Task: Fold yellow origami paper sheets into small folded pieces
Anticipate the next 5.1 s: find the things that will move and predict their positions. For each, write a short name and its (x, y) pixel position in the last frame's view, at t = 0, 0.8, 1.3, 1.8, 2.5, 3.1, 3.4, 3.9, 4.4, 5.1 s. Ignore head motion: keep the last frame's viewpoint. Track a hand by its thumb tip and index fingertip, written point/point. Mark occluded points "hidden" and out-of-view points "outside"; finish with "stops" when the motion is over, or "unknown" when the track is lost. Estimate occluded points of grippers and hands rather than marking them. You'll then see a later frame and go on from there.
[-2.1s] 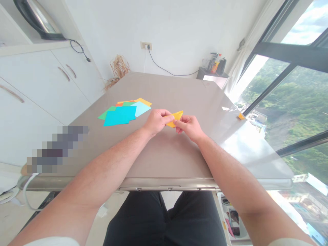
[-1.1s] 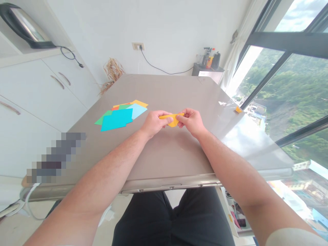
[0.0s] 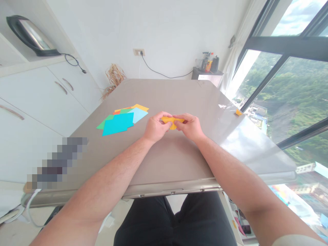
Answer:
left hand: (173, 123)/(172, 118) (173, 123)/(172, 118) (174, 125)/(170, 122) (176, 127)/(174, 123) (172, 124)/(172, 120) (171, 123)/(172, 117) (171, 122)/(172, 118) (169, 120)/(168, 117) (168, 118)/(166, 114) (174, 123)/(172, 119)
right hand: (176, 123)/(173, 119) (177, 123)/(174, 120) (174, 126)/(178, 124) (175, 125)/(177, 125) (178, 125)/(176, 122) (179, 120)/(180, 119) (179, 121)/(178, 119) (180, 121)/(180, 120) (181, 119)/(181, 115) (177, 122)/(176, 121)

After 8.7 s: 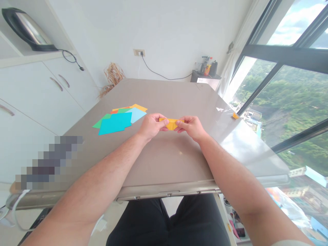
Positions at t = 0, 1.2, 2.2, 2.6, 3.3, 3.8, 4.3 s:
left hand: (171, 121)/(168, 122) (173, 125)/(171, 126) (170, 121)/(169, 122) (173, 125)/(170, 126) (168, 121)/(165, 122) (173, 127)/(170, 128) (173, 126)/(169, 127)
right hand: (174, 122)/(175, 125) (173, 126)/(175, 128) (177, 123)/(180, 126) (174, 125)/(177, 129) (177, 124)/(182, 126) (172, 127)/(175, 129) (174, 128)/(176, 129)

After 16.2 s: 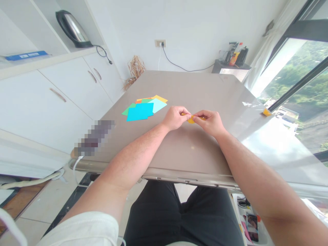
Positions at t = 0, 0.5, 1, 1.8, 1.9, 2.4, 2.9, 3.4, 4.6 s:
folded yellow origami paper: (191, 120) (193, 119) (191, 117) (188, 113) (190, 116) (189, 112) (190, 112) (191, 112) (193, 116)
left hand: (191, 116)/(190, 118) (191, 115)/(189, 116) (188, 112)/(184, 113) (185, 108)/(181, 109) (188, 109)/(184, 110) (192, 111)/(190, 111) (197, 112)/(194, 109) (197, 114)/(194, 109) (193, 116)/(195, 108)

